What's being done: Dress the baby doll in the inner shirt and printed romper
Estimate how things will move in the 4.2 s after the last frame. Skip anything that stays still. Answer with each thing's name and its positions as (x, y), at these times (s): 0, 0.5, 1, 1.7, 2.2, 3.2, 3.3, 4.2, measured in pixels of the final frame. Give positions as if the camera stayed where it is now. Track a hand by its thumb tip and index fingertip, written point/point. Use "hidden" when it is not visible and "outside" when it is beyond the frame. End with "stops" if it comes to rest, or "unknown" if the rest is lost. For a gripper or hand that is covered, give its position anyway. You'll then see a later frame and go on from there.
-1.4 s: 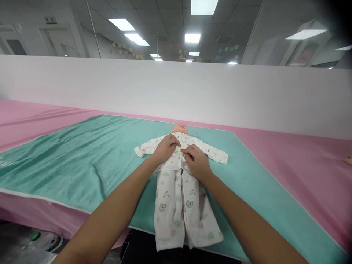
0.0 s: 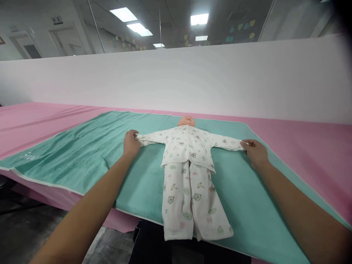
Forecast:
baby doll in white printed outfit: (188, 150) (187, 149) (187, 149) (187, 149) (187, 150) (188, 149) (187, 148) (190, 157)
left hand: (136, 142)/(139, 134) (143, 142)/(142, 137) (153, 143)/(151, 140) (148, 146)/(149, 142) (149, 145)/(148, 143) (147, 144)/(147, 140) (147, 144)/(147, 140) (178, 237)/(196, 219)
right hand: (241, 142)/(243, 142) (227, 144)/(225, 139) (222, 147)/(221, 142) (225, 147)/(226, 143) (225, 148)/(227, 142) (229, 149)/(228, 146) (230, 149)/(228, 146) (207, 242)/(200, 207)

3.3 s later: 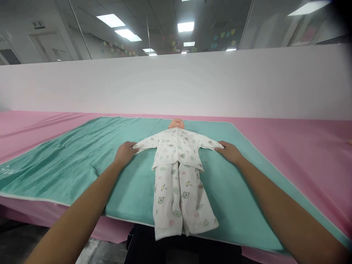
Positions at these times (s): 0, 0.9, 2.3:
baby doll in white printed outfit: (178, 150) (178, 158) (176, 147)
left hand: (138, 148)/(138, 145) (169, 235)/(184, 216) (164, 138)/(165, 143)
right hand: (217, 148)/(216, 146) (195, 237)/(187, 205) (193, 137)/(192, 139)

